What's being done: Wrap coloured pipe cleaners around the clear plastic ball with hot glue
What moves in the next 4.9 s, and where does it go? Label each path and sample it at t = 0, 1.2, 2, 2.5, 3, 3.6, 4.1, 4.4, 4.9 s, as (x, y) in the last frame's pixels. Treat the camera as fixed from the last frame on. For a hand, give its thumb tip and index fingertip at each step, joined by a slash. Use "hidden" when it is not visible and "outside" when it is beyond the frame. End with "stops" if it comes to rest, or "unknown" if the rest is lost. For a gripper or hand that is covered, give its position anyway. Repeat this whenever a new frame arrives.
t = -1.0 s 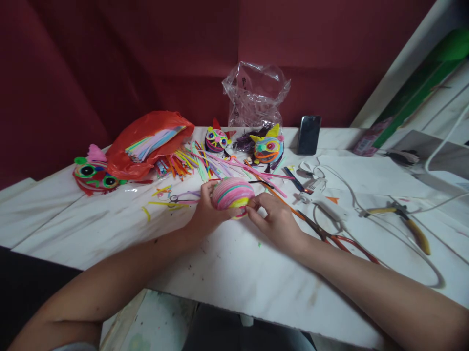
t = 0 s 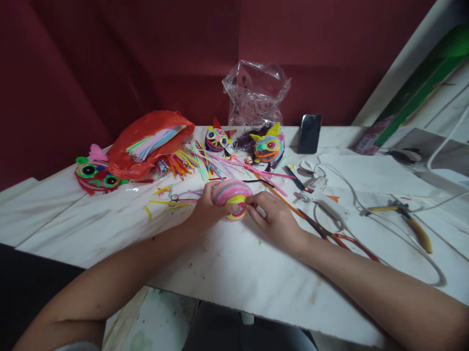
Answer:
red-handled scissors: (333, 235) (333, 235) (333, 235) (334, 238) (339, 257) (263, 211) (256, 213) (258, 213) (288, 185)
left hand: (240, 206)/(222, 184) (239, 200)/(222, 178) (235, 197)/(220, 179) (235, 198)/(219, 178) (227, 193)/(217, 182) (224, 192)/(218, 183) (230, 197)/(223, 185) (231, 197)/(223, 185) (226, 193)/(219, 184)
right hand: (248, 206)/(244, 208) (243, 199)/(245, 205) (386, 170)/(375, 174) (339, 229)/(339, 233) (342, 263)/(339, 254) (256, 213)/(259, 203) (246, 213)/(248, 211) (248, 212)/(250, 212) (280, 187)/(279, 185)

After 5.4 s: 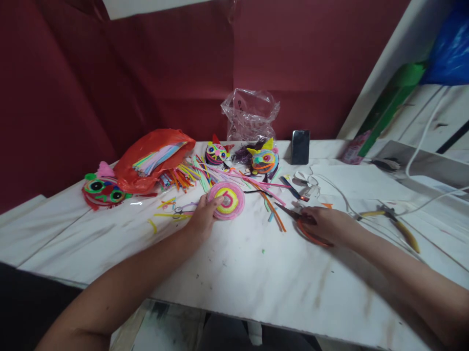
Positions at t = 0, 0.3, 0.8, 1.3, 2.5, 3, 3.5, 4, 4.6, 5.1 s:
red-handled scissors: (304, 222) (305, 217) (350, 191) (347, 197) stops
white hot glue gun: (324, 211) (324, 211) (324, 211) (324, 211) (285, 217) (282, 224) stops
left hand: (226, 197)/(219, 194) (227, 197)/(221, 193) (229, 197)/(220, 192) (229, 197)/(221, 193) (232, 201)/(222, 193) stops
right hand: (303, 222)/(305, 222) (307, 219)/(308, 219) (339, 187)/(339, 188) (329, 187)/(334, 188) (287, 231)/(278, 236) (283, 236)/(279, 243) (283, 238)/(281, 243) stops

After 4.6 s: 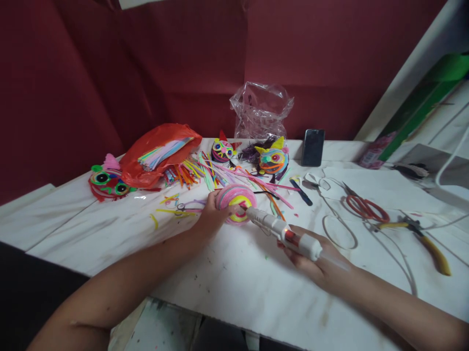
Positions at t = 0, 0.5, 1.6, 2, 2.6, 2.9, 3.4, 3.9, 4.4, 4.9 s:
white hot glue gun: (287, 232) (286, 232) (286, 231) (285, 232) (286, 232) (286, 232) (284, 234) (321, 202) (329, 216) (338, 232)
right hand: (286, 249)/(284, 252) (287, 247)/(285, 252) (287, 248)/(285, 251) (286, 249)/(286, 253) (287, 248)/(285, 252) (287, 249)/(285, 252) (287, 251)/(288, 256) (327, 213)/(329, 213) (296, 207)/(293, 209) (247, 207)/(244, 211)

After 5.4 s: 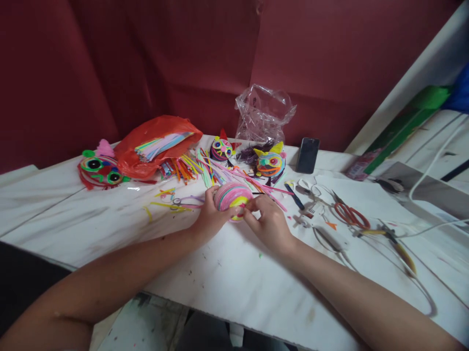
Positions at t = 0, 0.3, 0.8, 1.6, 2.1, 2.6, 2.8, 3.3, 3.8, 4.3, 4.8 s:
ball wrapped in pink and yellow pipe cleaners: (233, 200) (231, 201) (230, 200) (230, 200) (232, 199) (239, 198) (235, 202) (234, 206) (234, 208) stops
left hand: (240, 208)/(221, 189) (238, 206)/(221, 189) (236, 204)/(220, 189) (236, 202)/(219, 189) (233, 200)/(219, 189) (233, 197)/(231, 190) (234, 201)/(226, 189) (235, 203)/(228, 191) (238, 213)/(227, 193) (228, 199)/(225, 194) (217, 195)/(216, 204)
right hand: (244, 208)/(248, 216) (242, 211)/(245, 218) (244, 216)/(235, 212) (245, 215)/(234, 209) (247, 211)/(236, 202) (235, 214)/(250, 181) (234, 219)/(245, 186) (234, 223)/(242, 189) (234, 226)/(241, 192) (241, 224)/(245, 192) (242, 224)/(244, 192)

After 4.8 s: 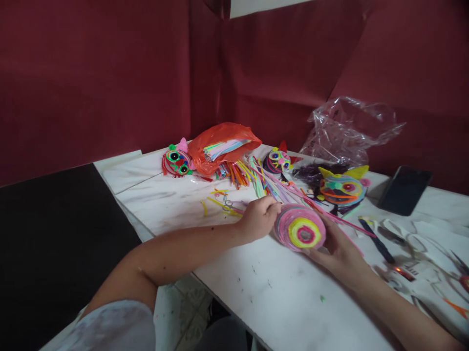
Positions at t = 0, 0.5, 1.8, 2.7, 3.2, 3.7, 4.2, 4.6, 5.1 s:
ball wrapped in pink and yellow pipe cleaners: (300, 228) (301, 225) (291, 220) (292, 221) (290, 224) (289, 223) (288, 221) (286, 218) (291, 226)
long pink pipe cleaner: (331, 218) (331, 218) (331, 218) (331, 218) (331, 218) (301, 186) (315, 177) (333, 202) hidden
left hand: (279, 205)/(277, 215) (323, 313)/(305, 309) (294, 223)/(283, 197) (300, 229)/(286, 200) (299, 238)/(285, 201) (296, 234)/(282, 202) (294, 231)/(281, 201) (290, 224)/(281, 199) (293, 240)/(285, 203)
right hand: (301, 246)/(308, 211) (304, 242)/(311, 209) (294, 241)/(308, 206) (291, 244)/(306, 206) (291, 249)/(305, 208) (298, 183)/(291, 182) (309, 173)/(306, 179) (312, 175)/(311, 178) (301, 185)/(295, 186)

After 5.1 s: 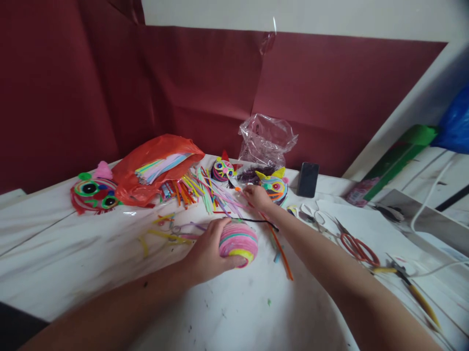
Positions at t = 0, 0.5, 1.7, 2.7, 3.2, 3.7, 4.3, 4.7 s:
ball wrapped in pink and yellow pipe cleaners: (238, 244) (241, 249) (243, 254) (243, 254) (243, 253) (238, 246) (232, 232) (233, 233)
short teal pipe cleaner: hidden hidden hidden hidden hidden hidden (248, 200) (245, 240)
left hand: (241, 259)/(231, 220) (246, 270)/(236, 225) (250, 282)/(241, 230) (250, 281)/(241, 229) (250, 281)/(240, 228) (243, 265)/(233, 220) (234, 230)/(224, 216) (235, 232)/(222, 217)
right hand: (245, 194)/(241, 195) (241, 198)/(239, 201) (221, 190)/(224, 197) (223, 201)/(221, 205) (223, 194)/(225, 196) (226, 190)/(233, 192) (249, 207)/(255, 213) (252, 247)/(257, 252)

